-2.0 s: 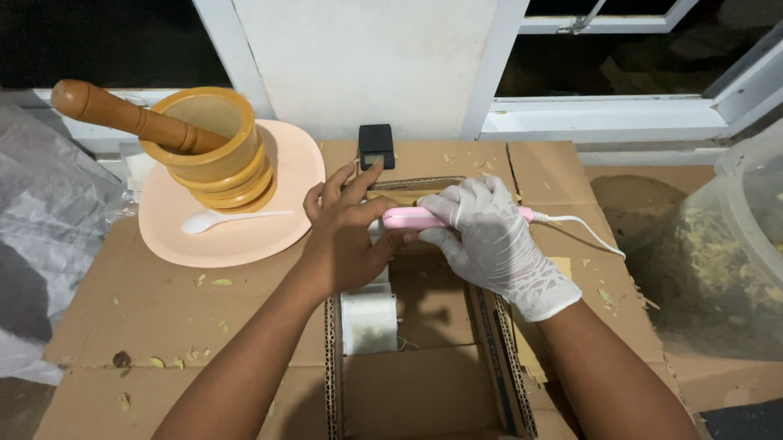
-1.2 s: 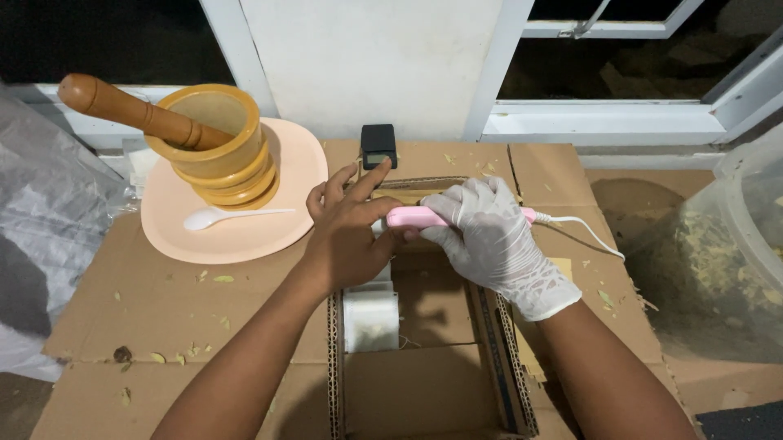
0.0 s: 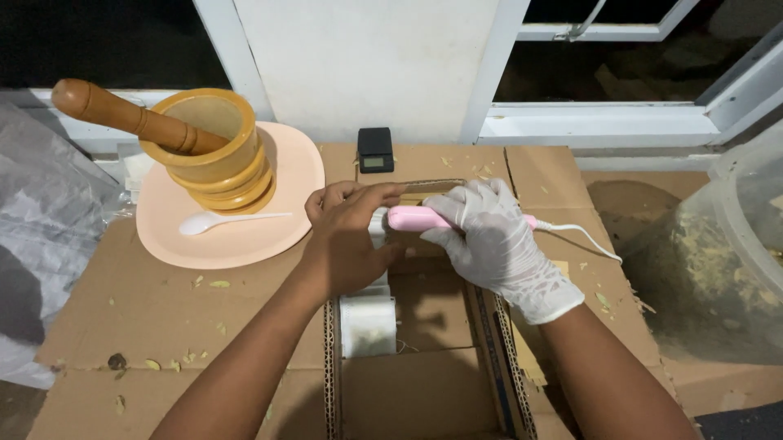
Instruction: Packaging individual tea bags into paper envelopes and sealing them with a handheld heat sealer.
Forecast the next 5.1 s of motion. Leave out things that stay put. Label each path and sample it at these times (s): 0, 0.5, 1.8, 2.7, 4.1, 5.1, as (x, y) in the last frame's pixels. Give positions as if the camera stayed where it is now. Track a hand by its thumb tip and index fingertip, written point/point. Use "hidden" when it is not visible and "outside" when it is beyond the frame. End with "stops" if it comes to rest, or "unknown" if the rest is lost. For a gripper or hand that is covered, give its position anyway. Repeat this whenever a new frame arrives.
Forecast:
left hand: (402, 246)/(402, 194) (397, 232)/(403, 200) (400, 237)/(396, 208) (401, 243)/(396, 213) (397, 251)/(404, 205) (396, 245)/(399, 213)
right hand: (418, 229)/(427, 213) (422, 228)/(428, 217) (434, 234)/(432, 208) (425, 231)/(426, 218) (431, 225)/(442, 224) (432, 224)/(441, 220)

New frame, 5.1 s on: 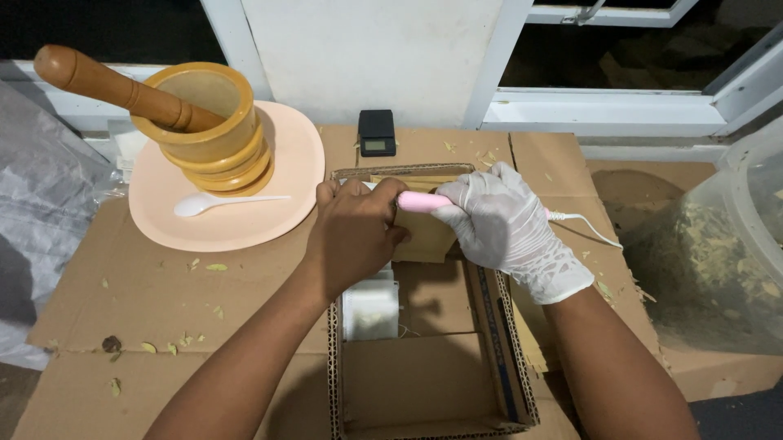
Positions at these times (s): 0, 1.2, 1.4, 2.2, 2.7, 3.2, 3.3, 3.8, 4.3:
pink handheld heat sealer: (444, 203) (444, 205) (445, 205) (449, 206) (449, 206) (449, 205) (449, 208) (455, 199) (486, 193)
left hand: (396, 232)/(400, 198) (396, 233)/(400, 205) (397, 235)/(399, 207) (396, 238)/(398, 211) (396, 239)/(397, 213) (395, 239)/(397, 212) (396, 241)/(399, 207) (399, 237)/(401, 193) (401, 225)/(391, 179)
right hand: (435, 210)/(443, 207) (435, 209)/(443, 208) (433, 207)/(444, 209) (430, 208)/(447, 210) (430, 209)/(448, 211) (430, 208)/(446, 210) (428, 209)/(446, 210) (432, 209)/(445, 192) (460, 212)/(476, 174)

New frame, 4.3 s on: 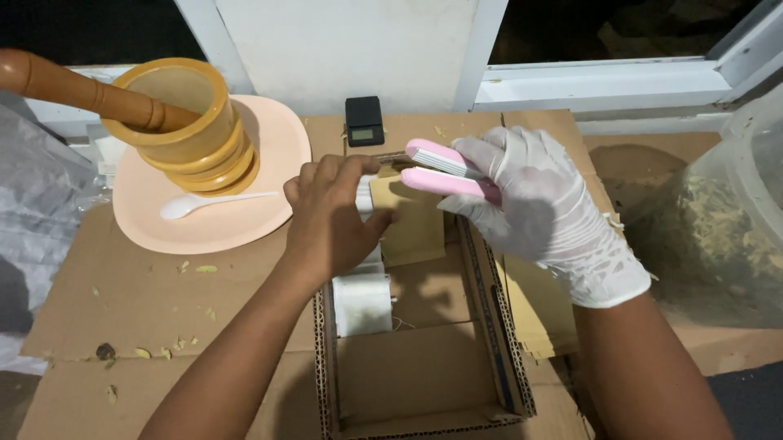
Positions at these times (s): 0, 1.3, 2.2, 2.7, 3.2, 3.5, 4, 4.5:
pink handheld heat sealer: (467, 178) (631, 253) (629, 259) (615, 266) (596, 276) stops
brown paper envelope: (409, 221) (409, 221) (409, 221) (409, 221) (404, 223) (404, 225) (423, 210) (418, 197)
left hand: (388, 216)/(375, 169) (593, 255)/(605, 265) (540, 253)/(537, 238) (470, 213)/(477, 167) (387, 208)/(378, 168) (385, 207)/(377, 198) (391, 204)/(398, 185) (394, 191)/(391, 194)
right hand: (445, 200)/(460, 159) (586, 256)/(623, 261) (581, 243)/(584, 244) (507, 229)/(516, 206) (404, 198)/(410, 175) (411, 203)/(415, 174) (431, 189)/(417, 178) (421, 185)/(421, 155)

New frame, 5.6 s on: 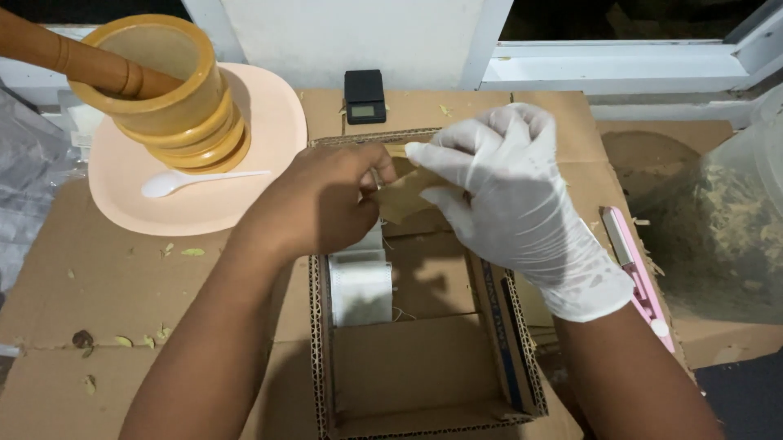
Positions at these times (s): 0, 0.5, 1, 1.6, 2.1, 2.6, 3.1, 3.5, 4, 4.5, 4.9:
brown paper envelope: (411, 191) (404, 202) (413, 204) (421, 182) (419, 174) (406, 175) (408, 185) (411, 180) (413, 175) (412, 183) (411, 185)
left hand: (361, 202)/(389, 187) (360, 197)/(370, 173) (363, 227)/(378, 184) (364, 191)/(366, 157) (335, 181)/(347, 172) (313, 195)/(359, 183) (393, 188)/(394, 161) (385, 171)/(380, 170) (382, 179)/(386, 169) (393, 177)/(386, 159) (389, 179)/(387, 157)
right hand: (426, 185)/(411, 143) (407, 186)/(411, 175) (415, 177)/(413, 178) (430, 173)/(438, 180) (435, 161)/(446, 165) (421, 170)/(427, 154) (426, 180)/(422, 172) (441, 196)/(432, 194) (455, 201)/(439, 198) (457, 199)/(440, 194) (461, 188)/(434, 180)

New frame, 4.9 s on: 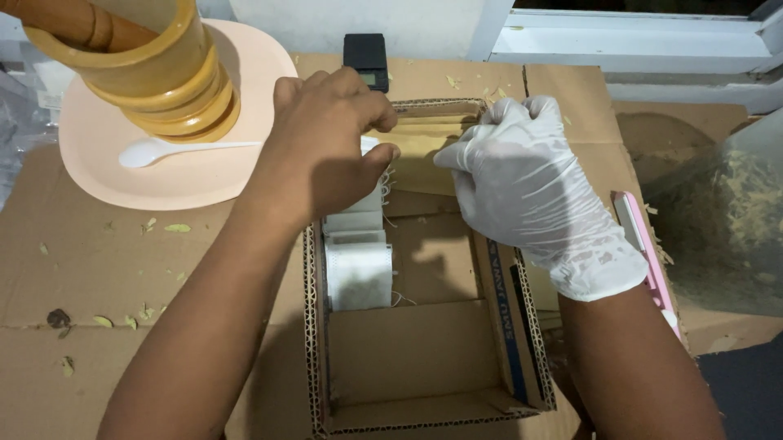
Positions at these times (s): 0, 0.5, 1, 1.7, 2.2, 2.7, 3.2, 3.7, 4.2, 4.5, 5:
white tea bag: (357, 211) (357, 211) (357, 211) (357, 211) (371, 211) (368, 210) (371, 206) (367, 201) (363, 200) (366, 201) (375, 180)
left hand: (393, 155)/(391, 131) (380, 171)/(386, 148) (363, 167)/(381, 138) (342, 188)/(368, 188) (325, 202)/(341, 215) (322, 191)/(358, 205) (359, 200)/(350, 215) (332, 179)/(371, 179) (328, 193)/(346, 171) (304, 190)/(337, 190) (344, 159)/(355, 142)
right hand: (471, 168)/(442, 158) (463, 177)/(443, 159) (453, 175)/(444, 169) (432, 186)/(400, 179) (419, 210)/(387, 211) (401, 208)/(371, 177) (403, 219)/(390, 214) (382, 217)/(397, 224) (381, 205)/(396, 216) (381, 201)/(364, 176) (401, 174)/(391, 165)

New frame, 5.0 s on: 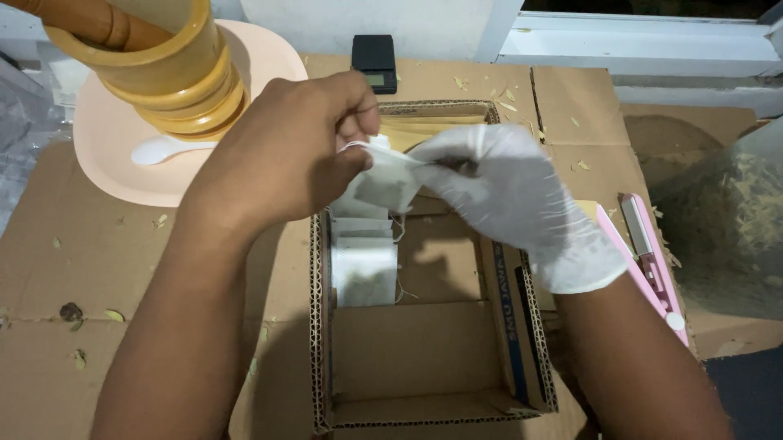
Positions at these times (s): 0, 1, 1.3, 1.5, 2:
white tea bag: (384, 178) (429, 185) (432, 180) (441, 173) (441, 173)
left hand: (354, 158)/(365, 141) (396, 166)/(407, 154) (405, 161)/(405, 140) (421, 169)/(427, 143) (580, 221)/(580, 217)
right hand: (409, 173)/(399, 164) (453, 175)/(457, 168) (453, 166)/(456, 152) (468, 180)/(465, 150) (629, 232)/(641, 210)

